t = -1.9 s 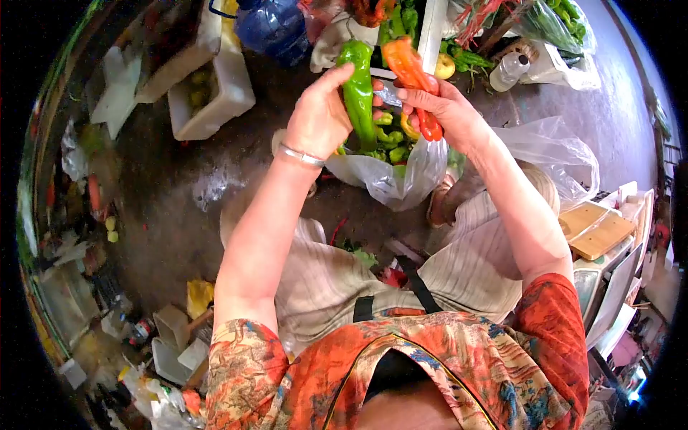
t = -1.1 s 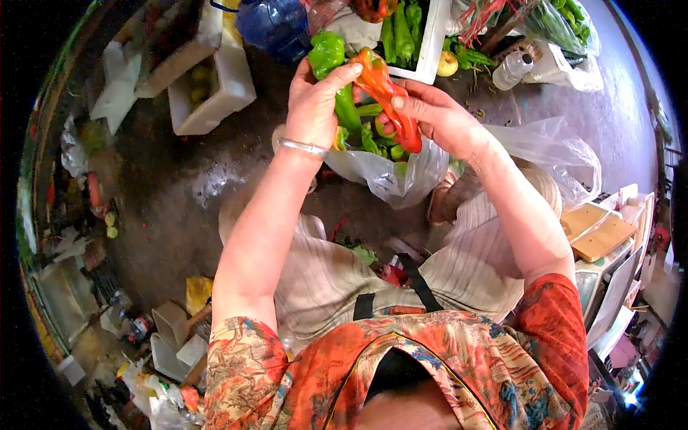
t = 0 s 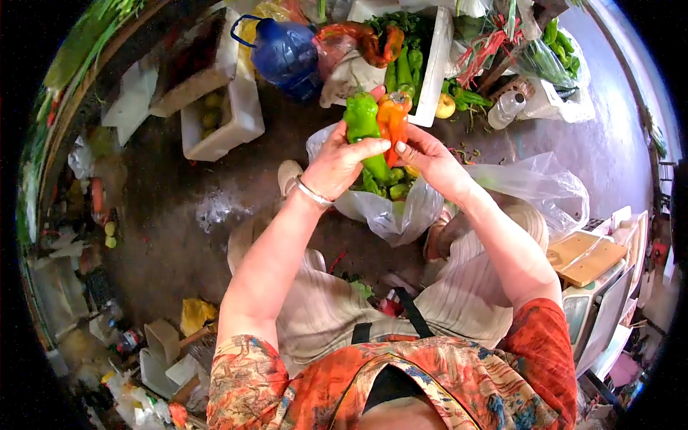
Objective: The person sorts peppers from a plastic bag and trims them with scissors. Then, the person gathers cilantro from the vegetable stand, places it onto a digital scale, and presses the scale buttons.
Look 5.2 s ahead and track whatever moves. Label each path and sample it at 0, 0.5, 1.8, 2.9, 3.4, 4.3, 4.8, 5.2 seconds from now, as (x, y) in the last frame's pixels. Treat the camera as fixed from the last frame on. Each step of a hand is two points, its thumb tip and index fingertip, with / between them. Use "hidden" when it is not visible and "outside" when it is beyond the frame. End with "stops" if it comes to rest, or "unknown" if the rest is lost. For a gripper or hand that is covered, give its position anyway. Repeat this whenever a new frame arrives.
long glossy green pepper: (365, 131) (368, 136) (376, 139) (358, 144) (315, 134) (268, 139) (277, 135) (315, 137)
orange-red pepper: (393, 125) (395, 136) (398, 144) (382, 141) (335, 122) (284, 114) (298, 115) (343, 125)
scissors with red and yellow handles: hidden hidden hidden outside outside outside outside (451, 125)
left hand: (390, 142)/(387, 95) (396, 151)/(390, 129) (395, 157)/(393, 132) (380, 146)/(383, 118) (313, 104)/(334, 93) (264, 116)/(285, 83) (289, 119)/(294, 96) (338, 124)/(337, 106)
right hand: (399, 142)/(389, 122) (424, 126)/(416, 111) (444, 101)/(433, 94) (428, 122)/(430, 122) (409, 167)/(397, 142) unknown

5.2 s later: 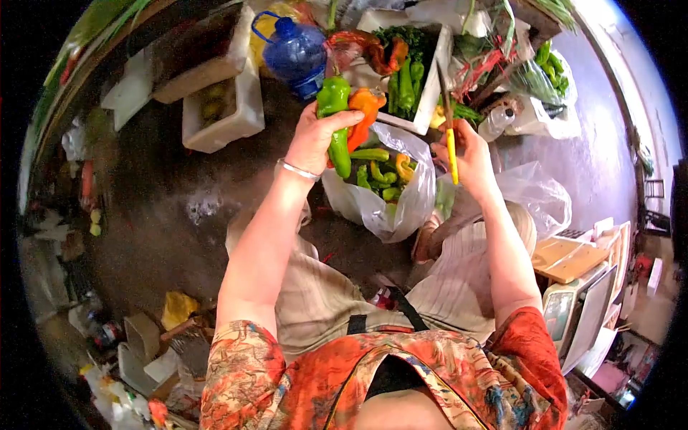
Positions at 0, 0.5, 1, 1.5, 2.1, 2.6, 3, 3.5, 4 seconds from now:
long glossy green pepper: (337, 124) (356, 137) (368, 148) (364, 153) (383, 154) (378, 153) (378, 152) (408, 128) (418, 67)
orange-red pepper: (362, 116) (380, 138) (388, 153) (387, 155) (399, 172) (397, 169) (392, 149) (392, 145) (408, 91)
scissors with red and yellow handles: (449, 129) (439, 151) (430, 165) (431, 168) (426, 171) (428, 166) (427, 141) (426, 126) (443, 79)
left hand: (360, 114)/(358, 100) (377, 130)/(378, 116) (389, 149)/(392, 136) (382, 149)/(391, 135) (396, 173)/(399, 151) (395, 170)/(399, 151) (380, 109)/(398, 111) (367, 103)/(374, 107) (366, 111)/(368, 110)
right hand: (435, 146)/(448, 133) (434, 178)/(449, 138) (430, 192)/(443, 149) (427, 186)/(444, 162) (426, 188)/(434, 160) (425, 184)/(432, 175) (413, 160)/(409, 152) (408, 144)/(401, 125) (418, 83)/(418, 82)

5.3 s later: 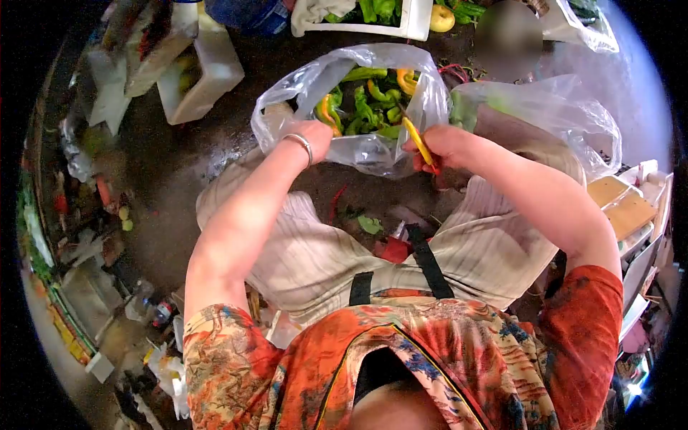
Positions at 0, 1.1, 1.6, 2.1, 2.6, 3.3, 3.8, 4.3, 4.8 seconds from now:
scissors with red and yellow handles: (410, 127) (416, 113) (454, 65) (409, 53) (405, 32) (402, 38) (440, 23) (658, 136) (593, 135)
green and yellow-orange pepper: (328, 112) hidden (379, 102) (334, 67) (334, 44) (336, 49) (377, 35) (636, 116) hidden
left hand: (316, 145)/(319, 143) (341, 111)/(328, 105) (384, 101)/(374, 83) (320, 45)/(316, 41) (331, 49)/(317, 15) (343, 62)/(320, 24) (363, 49)/(354, 38) (369, 73)/(371, 52) (369, 83)/(374, 67)
right hand: (403, 141)/(405, 150) (445, 125)/(440, 116) (480, 87)/(481, 76) (399, 89)/(400, 69) (390, 73)/(394, 57) (392, 80)/(385, 72) (427, 50)/(424, 40) (649, 144)/(661, 146) (586, 150)/(585, 147)

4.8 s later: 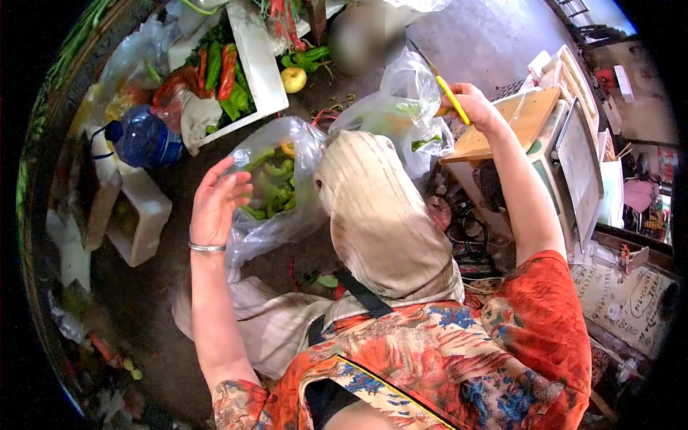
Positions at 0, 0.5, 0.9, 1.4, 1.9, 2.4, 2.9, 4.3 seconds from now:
scissors with red and yellow handles: (442, 83) (466, 73) (302, 120) (280, 176) (285, 164) (279, 165) (283, 166) (288, 176)
left hand: (230, 175)/(234, 160) (211, 174)/(214, 160) (254, 199)/(252, 192) (276, 227)/(277, 211) (282, 220)/(281, 215) (273, 214)/(268, 207) (261, 202)/(260, 197) (247, 168)/(247, 168)
right hand: (442, 100)/(443, 97) (460, 89)/(463, 85) (298, 142)/(302, 147) (303, 172)/(292, 159) (307, 162)/(302, 148) (301, 162)/(294, 147) (307, 164)/(300, 149) (309, 169)/(304, 159)

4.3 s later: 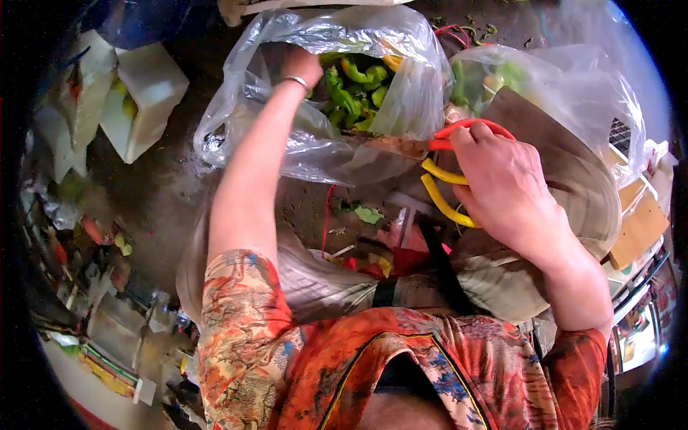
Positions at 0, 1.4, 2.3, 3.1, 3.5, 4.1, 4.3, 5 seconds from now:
scissors with red and yellow handles: (428, 153) (501, 108) (552, 99) (522, 69) (525, 78) (527, 69) (467, 103) (493, 76)
wrinkled green pepper: hidden (376, 183) (368, 190) (339, 134) outside hidden hidden hidden
clear plastic bag of peppers: (339, 95) (339, 95) (339, 95) (339, 95) (339, 95) (339, 95) (332, 96) (348, 108)
left hand: (315, 57)/(314, 55) (345, 220)/(334, 176) (336, 241)/(315, 203) (266, 165)/(263, 133) outside (363, 65)/(356, 48) (417, 128)/(419, 115) (459, 167)/(462, 128)
right hand: (471, 168)/(470, 144) (456, 188)/(449, 116) (486, 179)/(481, 96) (483, 101)/(475, 108) (492, 128)/(477, 123) (502, 122)/(494, 119) (459, 145)/(460, 147) (486, 102)/(481, 109)

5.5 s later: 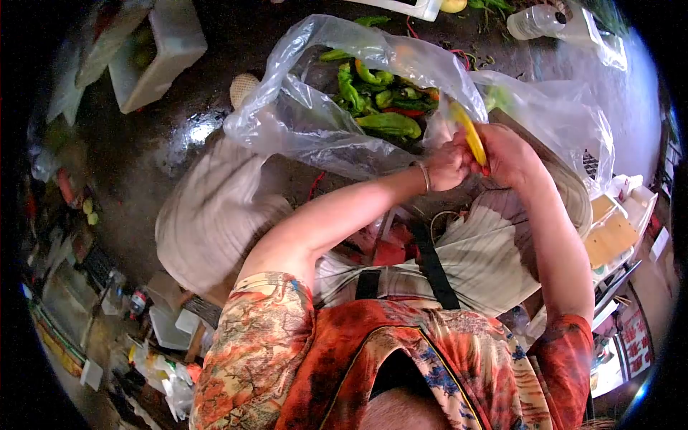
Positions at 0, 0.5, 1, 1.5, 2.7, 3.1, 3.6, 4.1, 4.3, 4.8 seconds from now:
scissors with red and yellow handles: (457, 112) (469, 88) (469, 81) (478, 81) (473, 77) (473, 75) (471, 75) (468, 72) (468, 74) (459, 73)
clear plastic bag of peppers: (360, 99) (378, 99) stops
smooth light green pepper: hidden hidden hidden (382, 101) (385, 85) (397, 84) (425, 103) (430, 102) (432, 102) (436, 101)
curved yellow-orange pepper: (416, 68) (416, 68) (416, 68) (416, 68) (416, 68) (416, 68) (401, 62) (377, 113) (376, 113) hidden
left hand: (470, 172)/(483, 159) (387, 102)/(387, 89) (390, 112)/(383, 96) (371, 94)/(372, 83) (375, 71)/(370, 69) (403, 99)/(396, 84) (412, 90)/(428, 83) (416, 146)/(418, 141) (418, 136)/(421, 130) (420, 111)/(420, 96)
right hand: (466, 125)/(459, 140) (480, 109)/(462, 115) (484, 103)/(462, 106) (494, 102)/(472, 103) (490, 105)/(467, 101) (487, 102)/(471, 104) (488, 99)/(468, 100) (481, 100)/(468, 99) (479, 103)/(467, 103) (474, 96)/(456, 99)

